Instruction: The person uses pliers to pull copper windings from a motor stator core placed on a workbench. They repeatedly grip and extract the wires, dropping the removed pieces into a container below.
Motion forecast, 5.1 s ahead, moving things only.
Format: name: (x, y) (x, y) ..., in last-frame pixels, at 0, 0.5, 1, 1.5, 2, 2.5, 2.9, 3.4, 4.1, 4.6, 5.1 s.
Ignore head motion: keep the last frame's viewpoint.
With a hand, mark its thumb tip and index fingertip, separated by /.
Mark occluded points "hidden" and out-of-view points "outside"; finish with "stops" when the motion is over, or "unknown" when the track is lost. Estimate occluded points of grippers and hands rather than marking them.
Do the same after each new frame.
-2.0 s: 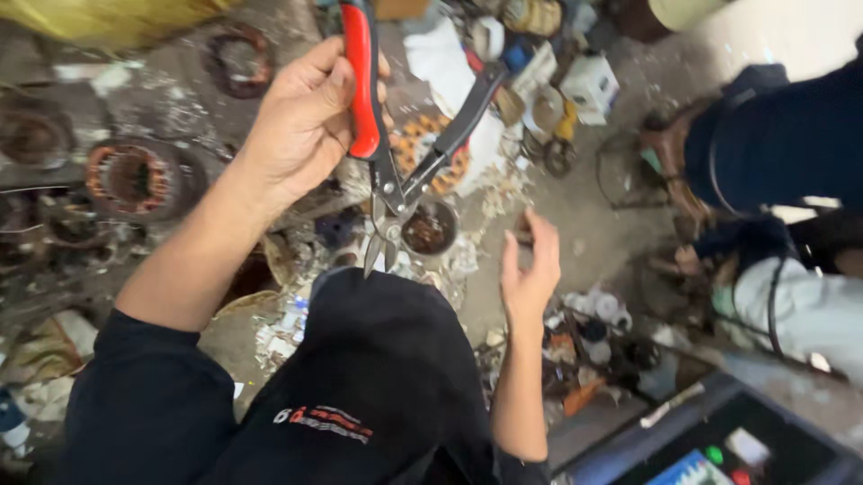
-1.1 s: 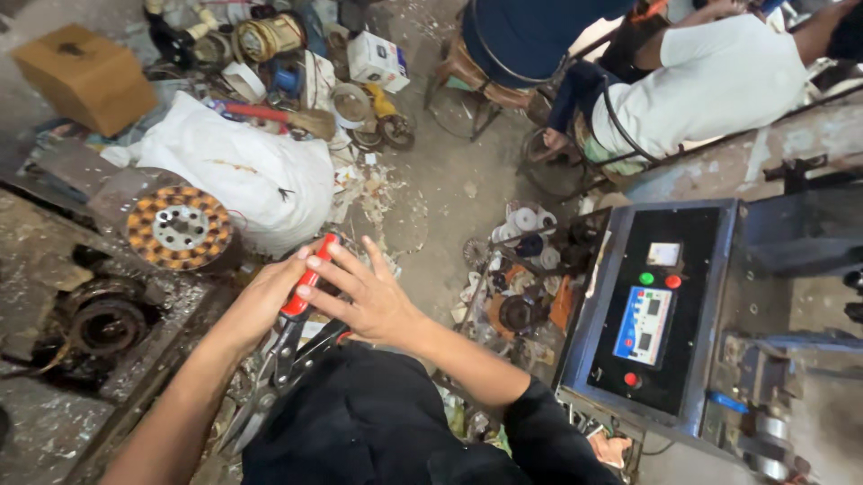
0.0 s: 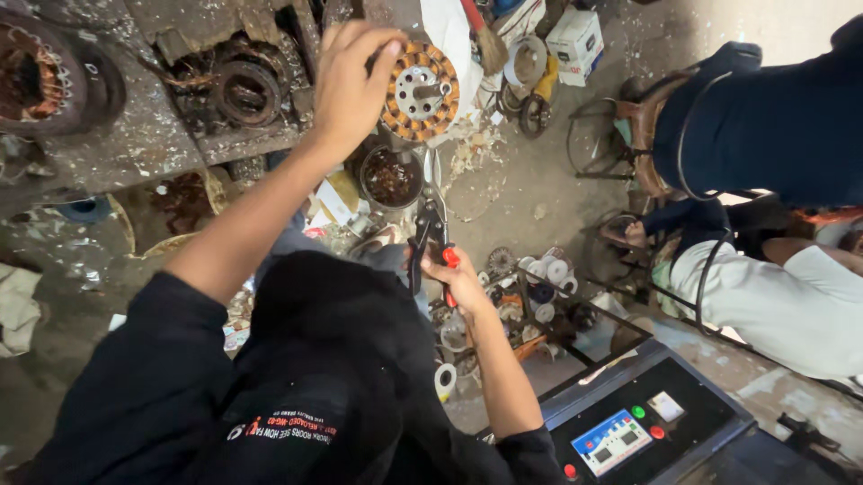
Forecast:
red and black handled snips: (431, 226) (438, 213) (436, 194) (419, 191) (413, 192) (439, 200) (461, 183) (464, 182) (452, 179) (462, 174) (446, 191)
flat round stator with copper coils: (415, 92) (414, 94) (410, 87) (401, 86) (396, 88) (405, 86) (413, 86) (418, 90) (415, 89) stops
left hand: (396, 41)/(396, 33) (440, 38)/(426, 37) (436, 35)/(421, 36) (429, 34)/(408, 36) (423, 34)/(403, 38) (430, 31)/(415, 33) (438, 34)/(422, 38) (442, 37)/(429, 39) (443, 36)/(429, 37) (444, 28)/(428, 28) (439, 19)/(422, 24)
right hand: (423, 264)/(413, 248) (437, 250)/(424, 239) (436, 222)/(425, 210) (411, 221)/(407, 210) (402, 216)/(401, 205) (432, 231)/(427, 220) (462, 213)/(446, 209) (464, 206)/(456, 204) (444, 206)/(446, 203) (466, 196)/(449, 189) (432, 213)/(429, 193)

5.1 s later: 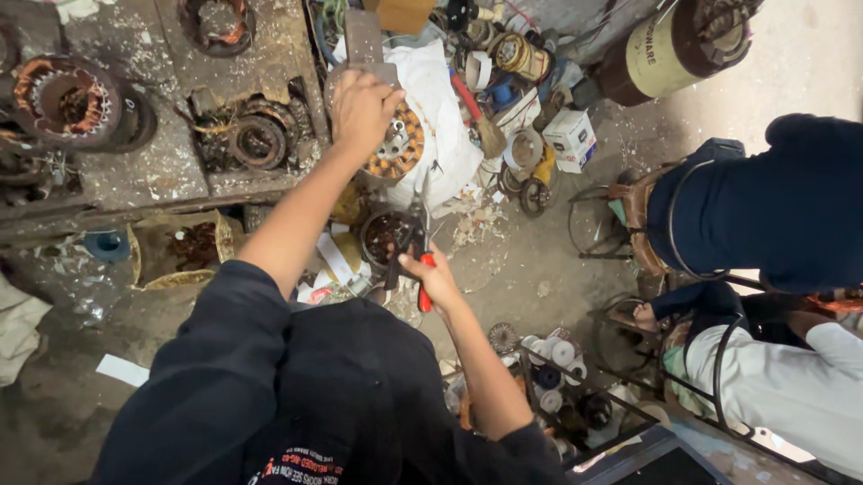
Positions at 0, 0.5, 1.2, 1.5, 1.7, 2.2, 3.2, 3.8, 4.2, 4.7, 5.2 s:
red and black handled snips: (415, 237) (391, 253) (394, 248) (390, 245) (386, 251) (377, 259) (388, 256) (385, 252) (388, 251) (384, 240) (445, 270)
left hand: (405, 89)/(394, 94) (395, 93)/(387, 97) (396, 96)/(389, 100) (395, 97)/(386, 101) (393, 102)/(384, 105) (376, 113)/(370, 112) (391, 100)/(381, 106) (393, 101)/(382, 105) (393, 102)/(383, 106) (392, 96)/(382, 99) (397, 231)/(406, 209)
right hand: (401, 257)/(400, 238) (382, 280)/(375, 272) (390, 273)/(377, 266) (380, 267)/(370, 266) (371, 265)/(368, 257) (358, 273)/(356, 266) (371, 266)/(368, 262) (377, 263)/(366, 259) (373, 262)/(369, 255) (365, 254)/(371, 248) (423, 269)/(473, 246)

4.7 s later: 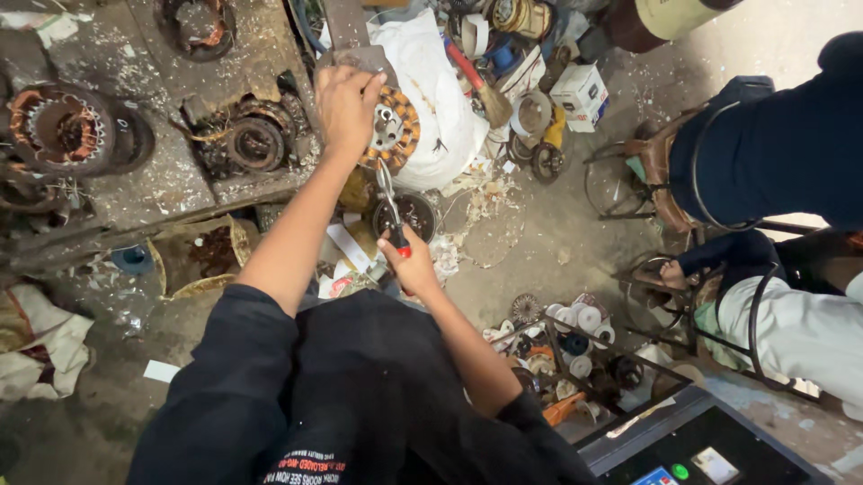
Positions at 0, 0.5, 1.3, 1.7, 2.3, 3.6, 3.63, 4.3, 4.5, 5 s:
red and black handled snips: (395, 226) (460, 251) (447, 247) (462, 271) (419, 238) (422, 226) (422, 226) (422, 222) (418, 220) (428, 245)
left hand: (385, 78)/(376, 81) (406, 219)/(413, 194) (400, 258)/(398, 256) (350, 143)/(335, 119) (414, 84)/(401, 79) (412, 91)/(399, 90) (412, 91)/(399, 90) (412, 89)/(400, 87) (411, 88)/(399, 87) (392, 77)/(384, 75)
right hand: (378, 243)/(384, 236) (437, 252)/(486, 224) (426, 269)/(436, 230) (442, 276)/(461, 248) (400, 253)/(404, 250) (408, 242)/(417, 247) (407, 241)/(417, 246) (405, 237)/(414, 242) (402, 238)/(401, 231) (414, 259)/(407, 240)

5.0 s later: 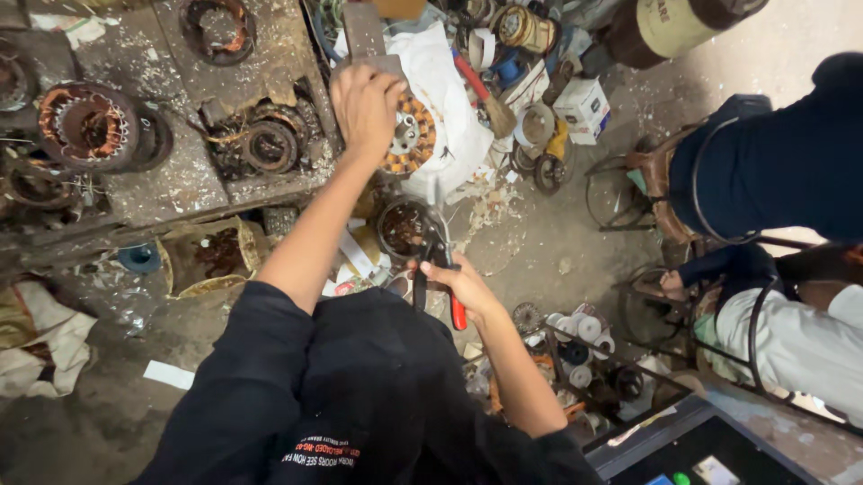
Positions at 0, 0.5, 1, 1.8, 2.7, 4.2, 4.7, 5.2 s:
red and black handled snips: (437, 251) (414, 245) (414, 231) (412, 236) (420, 233) (433, 220) (442, 235) (430, 249)
right hand: (423, 265)/(415, 246) (407, 258)/(394, 247) (406, 247)/(394, 241) (394, 243)/(392, 245) (403, 246)/(398, 233) (418, 233)/(423, 237) (426, 244)/(419, 232) (421, 266)/(410, 250)

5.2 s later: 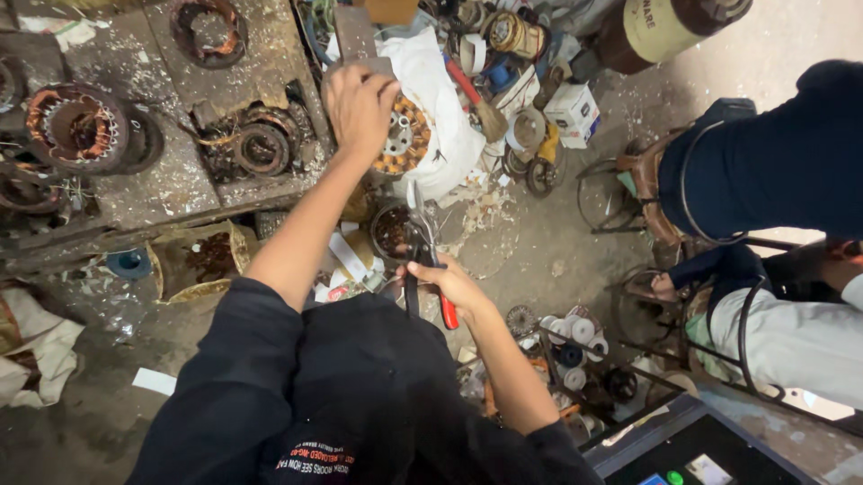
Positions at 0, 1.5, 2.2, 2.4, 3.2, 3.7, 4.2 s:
red and black handled snips: (421, 251) (409, 234) (415, 234) (421, 239) (437, 218) stops
right hand: (412, 267)/(402, 252) (386, 242)/(389, 245) (400, 253)/(400, 235) (406, 254)/(406, 242) (436, 227)/(434, 235) (418, 236)/(429, 244) (418, 230)/(428, 238)

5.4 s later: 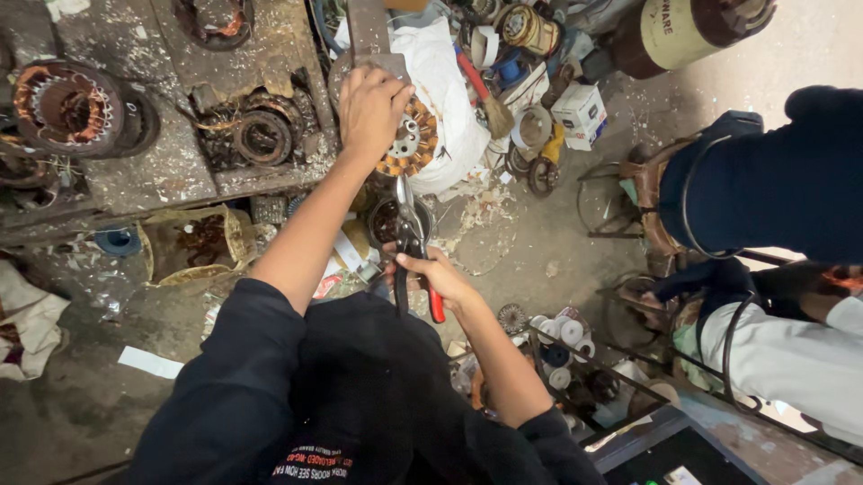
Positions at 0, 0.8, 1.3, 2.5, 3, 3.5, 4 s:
red and black handled snips: (411, 244) (414, 238) (416, 239) (426, 241) (425, 230) (427, 233) (431, 224)
right hand: (399, 256)/(386, 248) (405, 247)/(401, 251) (409, 250)/(397, 255) (413, 257)/(408, 244) (417, 240)/(407, 234) (411, 245)/(417, 249) (416, 235)/(417, 238)

